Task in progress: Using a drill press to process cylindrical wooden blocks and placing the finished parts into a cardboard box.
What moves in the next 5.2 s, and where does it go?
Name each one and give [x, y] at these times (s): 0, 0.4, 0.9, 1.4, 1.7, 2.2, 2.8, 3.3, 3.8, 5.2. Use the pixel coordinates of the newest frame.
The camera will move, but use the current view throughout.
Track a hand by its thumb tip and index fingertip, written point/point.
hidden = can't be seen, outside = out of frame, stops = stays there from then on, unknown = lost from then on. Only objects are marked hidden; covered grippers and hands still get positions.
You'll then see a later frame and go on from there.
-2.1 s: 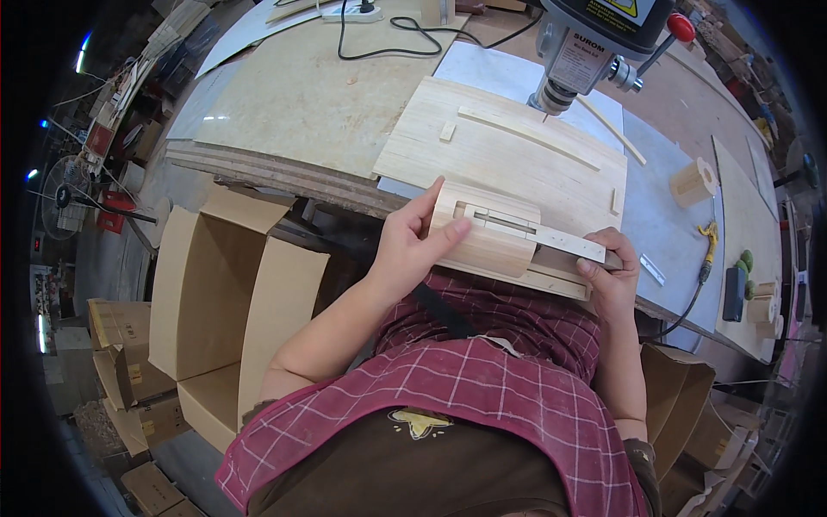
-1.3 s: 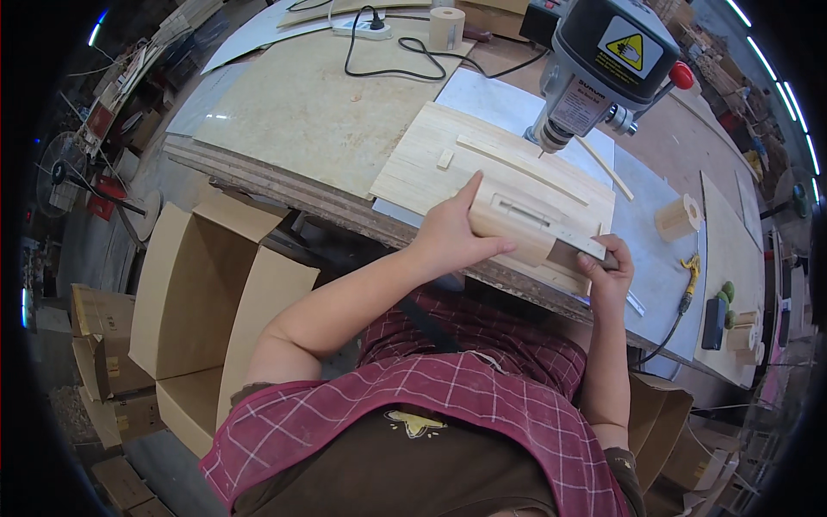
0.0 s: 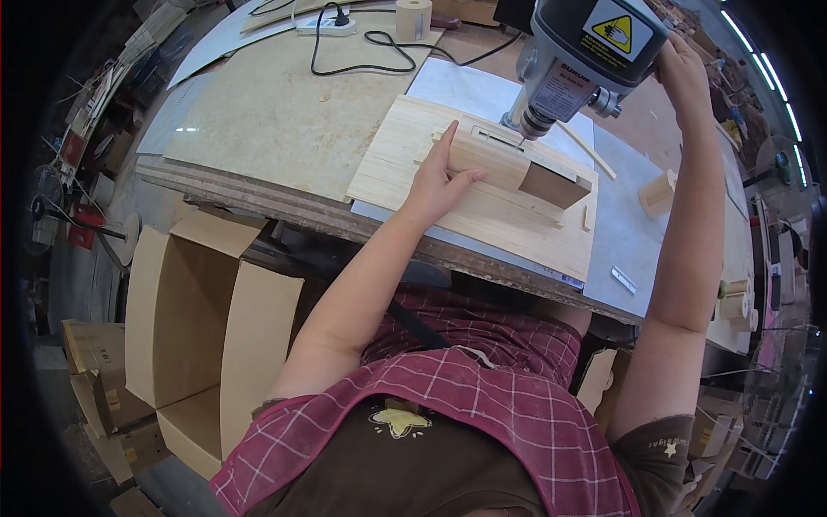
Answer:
wooden drilling jig with slotted guide: [540, 184] [538, 182] [539, 183] [540, 182] [546, 184] [565, 194] [561, 194] [557, 194] [563, 193] [517, 338]
cylindrical wooden block: [488, 156] [486, 157] [487, 156] [488, 157] [494, 155] [518, 169] [517, 168] [515, 167] [515, 166] [290, 244]
drill press feed lever with red knob: [650, 67] [633, 121] [613, 150] [619, 142] [650, 90] [646, 89] [613, 148] [614, 148] [633, 79] [657, 67]
left hand: [481, 175]/[452, 126] [479, 175]/[451, 126] [479, 175]/[452, 126] [478, 176]/[450, 127] [482, 173]/[456, 126] [509, 183]/[482, 135] unknown
right hand: [655, 35]/[645, 41] [649, 101]/[651, 114] [594, 167]/[595, 169] [606, 158]/[606, 162] [662, 43]/[659, 62] [663, 46]/[660, 71] [591, 170]/[590, 171] [595, 168]/[597, 168] [654, 31]/[642, 45] [582, 338]/[589, 325]

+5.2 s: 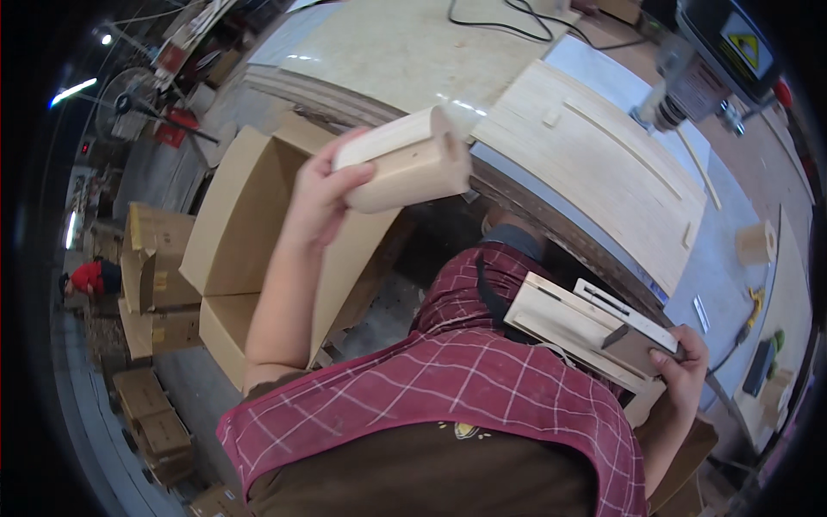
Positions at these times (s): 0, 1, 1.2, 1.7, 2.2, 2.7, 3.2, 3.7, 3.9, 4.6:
wooden drilling jig with slotted guide: [592, 330] [547, 290] [527, 285] [501, 264] [496, 266] [513, 259] [545, 263] stops
cylindrical wooden block: [403, 162] [367, 243] [350, 237] [256, 274] [247, 282] [298, 281] [329, 298] [336, 300] [334, 293] [329, 283]
left hand: [373, 177]/[371, 139] [371, 209]/[418, 199] [338, 227]/[363, 202] [270, 269]/[259, 257] [255, 283]/[244, 285] [304, 282]/[295, 276] [333, 310]/[328, 297] [347, 319]/[338, 304] [346, 314]/[333, 297] [319, 268]/[302, 259]
right hand: [651, 352]/[661, 341] [610, 318]/[618, 307] [597, 308]/[602, 294] [566, 268]/[567, 253] [550, 271]/[552, 251] [563, 267]/[564, 248] [595, 272]/[599, 262] [594, 276]/[595, 262] [587, 276]/[589, 262] [582, 284]/[594, 264]

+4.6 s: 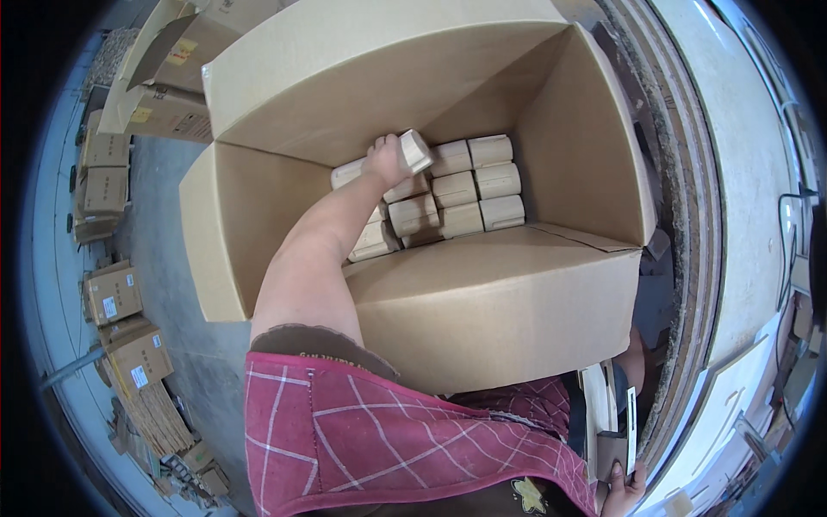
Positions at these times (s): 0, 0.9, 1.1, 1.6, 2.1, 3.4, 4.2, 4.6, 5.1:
cylindrical wooden block: [410, 154] [408, 186] [397, 162] [404, 156] [404, 156] [410, 160] [388, 163] [389, 164] hidden
left hand: [407, 174]/[395, 144] [404, 188]/[400, 173] [400, 173]/[395, 153] [405, 165]/[373, 150] [410, 167]/[376, 163] [392, 196]/[390, 184] [398, 199]/[417, 175] [425, 240]/[436, 231] [427, 197]/[435, 184]
right hand: [616, 467]/[631, 458] [611, 462]/[619, 456] [610, 463]/[619, 456] [607, 464]/[617, 459] [608, 463]/[619, 457] [604, 464]/[616, 457] [599, 470]/[612, 462] [598, 469]/[612, 463] [590, 464]/[603, 459]

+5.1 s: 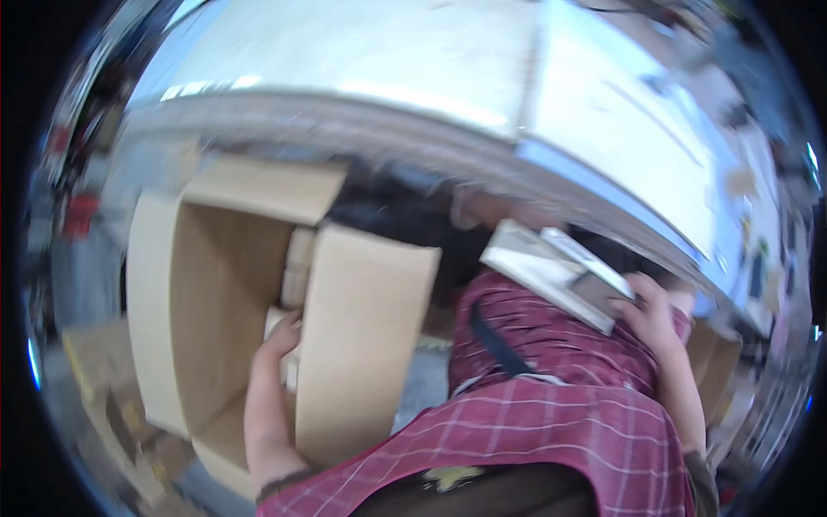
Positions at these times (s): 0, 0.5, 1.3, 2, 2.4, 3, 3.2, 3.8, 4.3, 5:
wooden drilling jig with slotted guide: [558, 274] [681, 295] [701, 240] [708, 239] stops
left hand: [306, 324]/[304, 309] [316, 317]/[304, 270] [583, 312]/[594, 272] [599, 311]/[609, 276] [598, 319]/[604, 284] [582, 304]/[586, 279] [575, 284]/[575, 266] [553, 255]/[554, 246] [551, 249]/[551, 240] [554, 262]/[553, 252]
right hand: [619, 305]/[623, 288] [698, 314]/[707, 302] [709, 247]/[715, 229] [709, 250]/[718, 236] [711, 252]/[723, 233] [690, 393]/[694, 394] [628, 397]/[632, 398] [601, 382]/[605, 383] [600, 374]/[602, 372] [602, 375]/[611, 372]

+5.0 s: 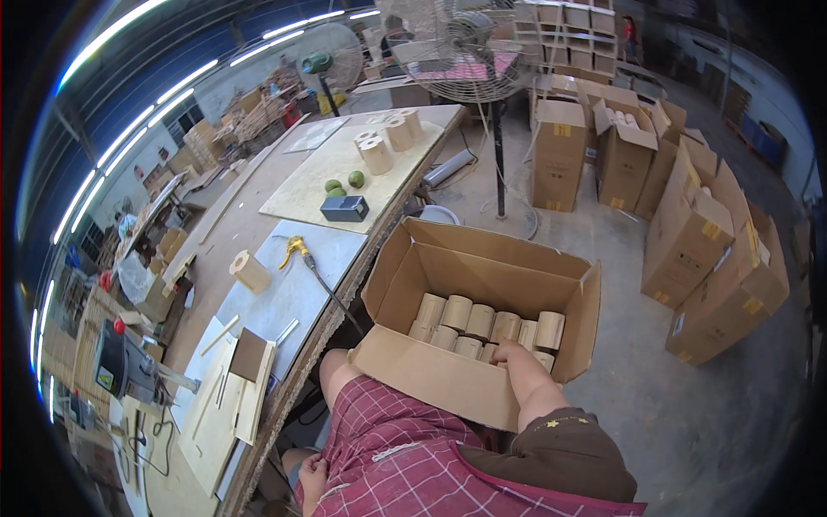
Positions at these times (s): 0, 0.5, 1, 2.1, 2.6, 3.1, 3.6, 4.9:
wooden drilling jig with slotted guide: [243, 380] [243, 380] [243, 380] [243, 380] [243, 380] [243, 380] [243, 380] [236, 400]
cylindrical wooden block: hidden hidden hidden [502, 320] [311, 387] [276, 468] [241, 481] [219, 459]
right hand: [493, 366]/[500, 345] [506, 368]/[518, 349] [517, 366]/[531, 355] [509, 325]/[519, 313] [319, 362]/[306, 349] [252, 457]/[242, 445] [237, 335]/[224, 309] [257, 358]/[251, 349]

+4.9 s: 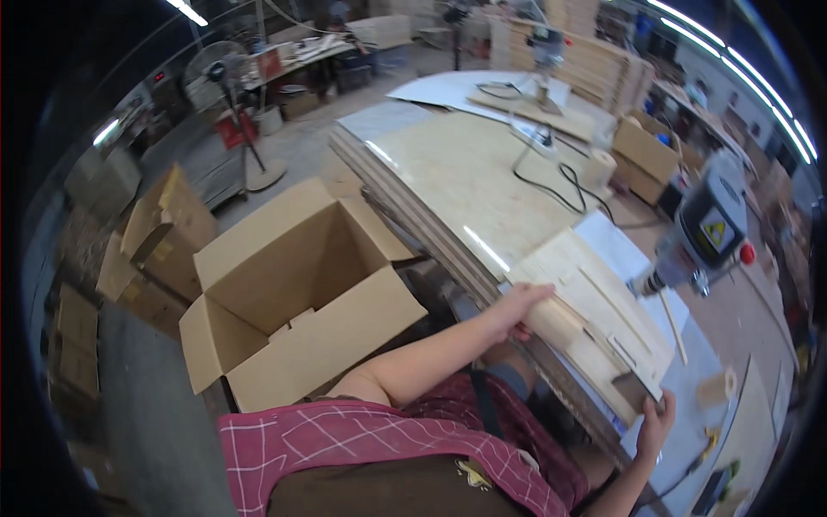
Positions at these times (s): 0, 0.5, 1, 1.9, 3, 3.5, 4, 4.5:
wooden drilling jig with slotted guide: [615, 371] [609, 360] [608, 369] [606, 368] [624, 379] [622, 359] [632, 342] [629, 328]
cylindrical wooden block: [553, 322] [562, 321] [557, 324] [561, 328] [594, 347] [594, 326] [607, 315] [603, 299]
left hand: [549, 283]/[542, 296] [561, 291]/[546, 299] [561, 302]/[541, 277] [564, 297]/[540, 299] [580, 369]/[579, 310] [587, 348]/[580, 291] [598, 331]/[589, 280] [597, 316]/[589, 266]
right hand: [645, 401]/[654, 390] [638, 384]/[649, 373] [638, 390]/[649, 379] [634, 394]/[646, 381] [622, 391]/[653, 380] [624, 372]/[652, 363] [634, 359]/[661, 350] [633, 347]/[658, 338]

